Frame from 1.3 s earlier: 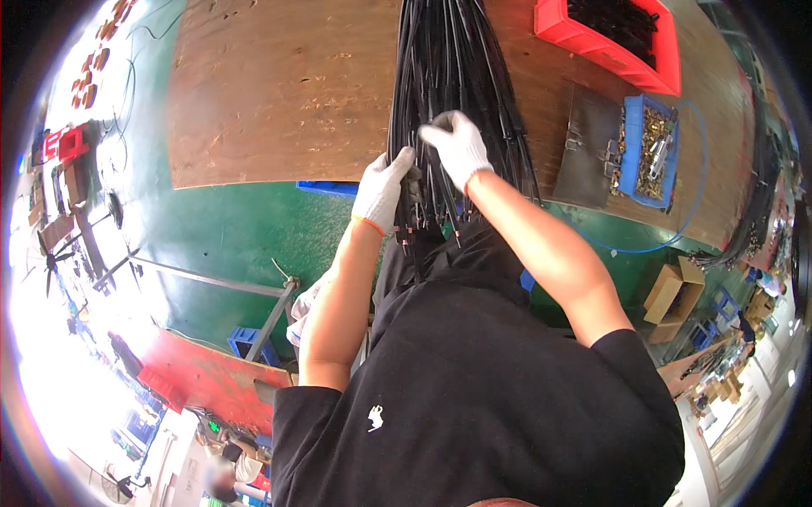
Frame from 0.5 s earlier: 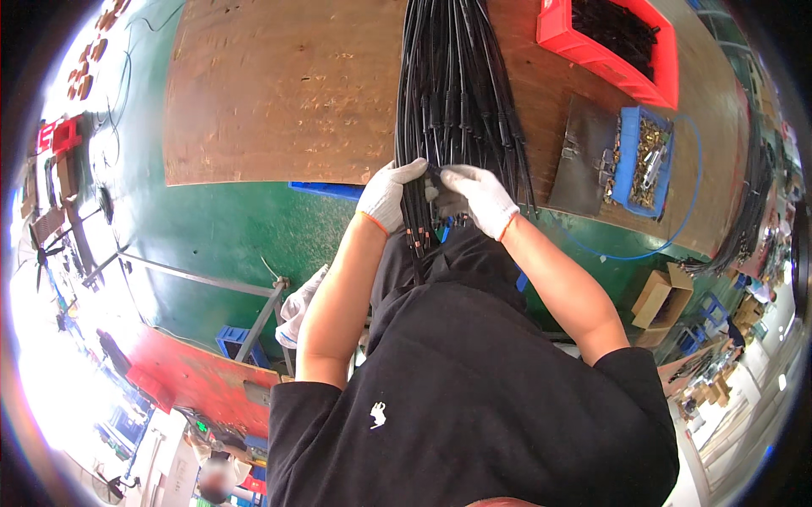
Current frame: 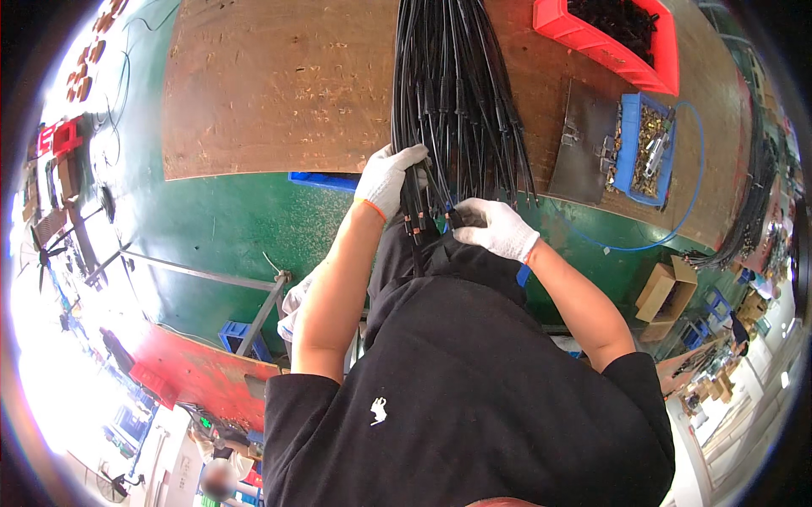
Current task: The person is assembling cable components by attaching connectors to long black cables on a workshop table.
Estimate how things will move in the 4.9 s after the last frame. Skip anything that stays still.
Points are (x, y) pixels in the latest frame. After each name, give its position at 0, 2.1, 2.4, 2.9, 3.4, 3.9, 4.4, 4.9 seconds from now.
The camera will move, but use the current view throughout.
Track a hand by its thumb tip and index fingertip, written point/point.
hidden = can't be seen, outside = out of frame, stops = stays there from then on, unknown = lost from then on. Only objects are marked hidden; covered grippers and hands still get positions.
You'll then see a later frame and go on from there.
bundle of long black cables: (448, 86) (435, 55) (422, 54) (417, 50) (416, 56) (433, 44) (446, 33) (441, 34)
handful of black connector sleeves: hidden hidden hidden hidden (552, 8) (631, 4) (475, 118) (448, 126)
left hand: (425, 150)/(425, 152) (394, 147)/(385, 156) (388, 149)/(382, 158) (395, 150)/(394, 159) (392, 150)/(392, 162) (390, 142)/(391, 157) (416, 114)/(423, 132) (414, 138)/(414, 137)
right hand: (461, 233)/(456, 213) (541, 108)/(538, 102) (625, 36)/(633, 27) (565, 35)/(546, 1) (566, 22)/(557, 2) (618, 6)/(620, 2) (470, 117)/(470, 98) (436, 138)/(441, 111)

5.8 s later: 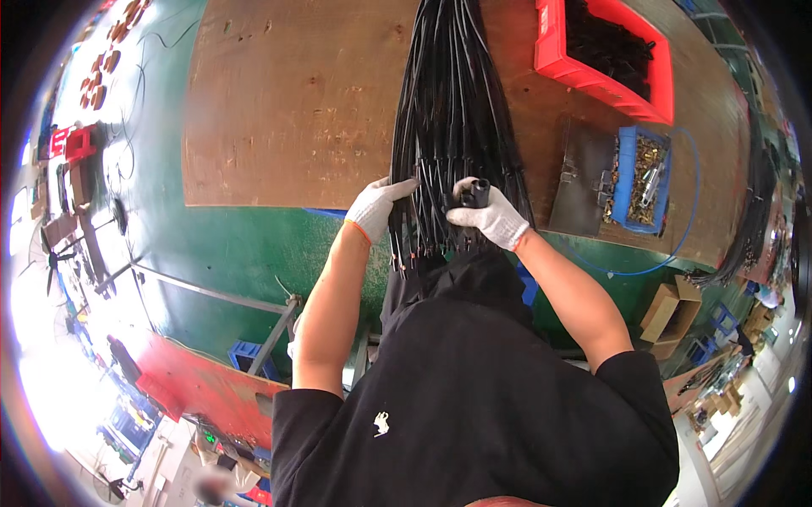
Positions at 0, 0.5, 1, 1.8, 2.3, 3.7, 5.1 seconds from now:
bundle of long black cables: (450, 101) (451, 114) (452, 109) (445, 86) (444, 95) (454, 117) (438, 97)
handful of black connector sleeves: (473, 194) (479, 254) (456, 213) (442, 122) (425, 178) (482, 255) (449, 140)
left hand: (416, 183)/(421, 183) (426, 185)/(426, 182) (431, 185)/(432, 186) (396, 161)/(405, 179) (403, 168)/(410, 180) (436, 181)/(435, 181) (408, 175)/(415, 184)
right hand: (453, 216)/(459, 199) (468, 276)/(470, 258) (442, 231)/(446, 223) (426, 138)/(436, 135) (436, 183)/(443, 167) (473, 276)/(471, 257) (425, 148)/(445, 148)

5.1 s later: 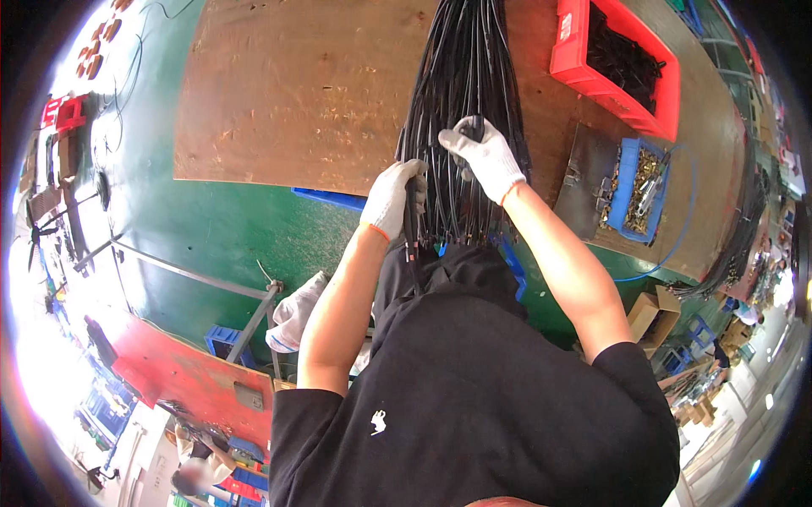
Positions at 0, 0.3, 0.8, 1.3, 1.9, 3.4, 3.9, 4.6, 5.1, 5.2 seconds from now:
bundle of long black cables: (462, 86) (471, 91) (475, 100) (470, 100) (468, 105) (460, 93) (470, 104) (471, 105) (469, 89) (464, 88)
handful of black connector sleeves: (469, 131) (461, 157) (456, 170) (456, 203) (472, 243) (454, 154) (481, 240) (486, 241) (448, 130) (440, 120)
left hand: (422, 161)/(427, 171) (461, 187)/(453, 177) (438, 183)/(435, 181) (414, 170)/(417, 169) (436, 176)/(431, 178) (406, 164)/(417, 170) (445, 176)/(444, 183) (456, 176)/(453, 180) (419, 166)/(425, 179) (420, 166)/(423, 180)
right hand: (445, 135)/(463, 138) (440, 158)/(452, 158) (452, 171)/(451, 150) (445, 218)/(444, 199) (465, 258)/(463, 237) (444, 155)/(436, 146) (469, 254)/(465, 238) (472, 253)/(471, 241) (428, 143)/(438, 141) (417, 130)/(429, 131)

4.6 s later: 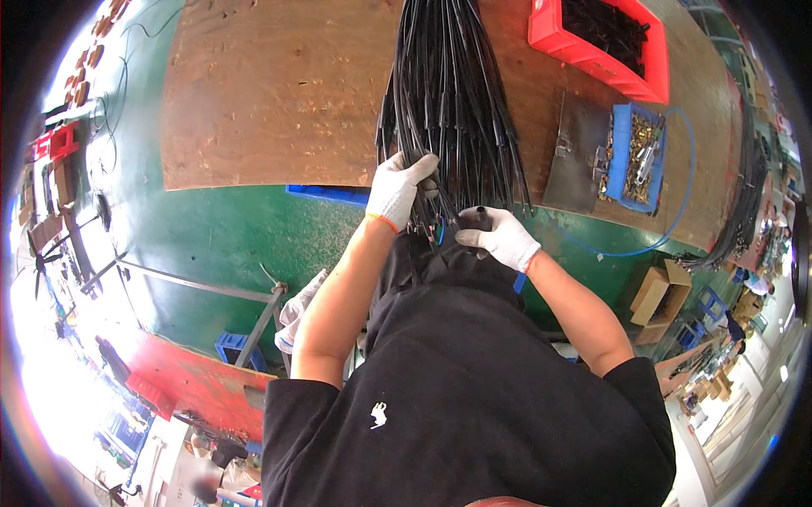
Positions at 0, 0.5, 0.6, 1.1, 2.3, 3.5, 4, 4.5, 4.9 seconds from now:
handful of black connector sleeves: (475, 221) (425, 111) (415, 102) (430, 86) (468, 191) (435, 148) (441, 133) (477, 209) (470, 209)
single black cable: hidden hidden hidden hidden hidden hidden hidden (377, 118) (390, 102)
left hand: (436, 156)/(433, 161) (398, 150)/(406, 163) (398, 151)/(404, 164) (398, 160)/(393, 169) (431, 159)/(438, 159) (403, 157)/(408, 163) (397, 158)/(406, 171) (400, 134)/(410, 146) (418, 132)/(425, 138)
right hand: (460, 234)/(460, 223) (405, 127)/(417, 125) (392, 115)/(405, 115) (412, 86)/(416, 92) (456, 206)/(472, 200) (416, 157)/(428, 158) (433, 128)/(438, 135) (475, 220)/(472, 202) (468, 221)/(465, 205)

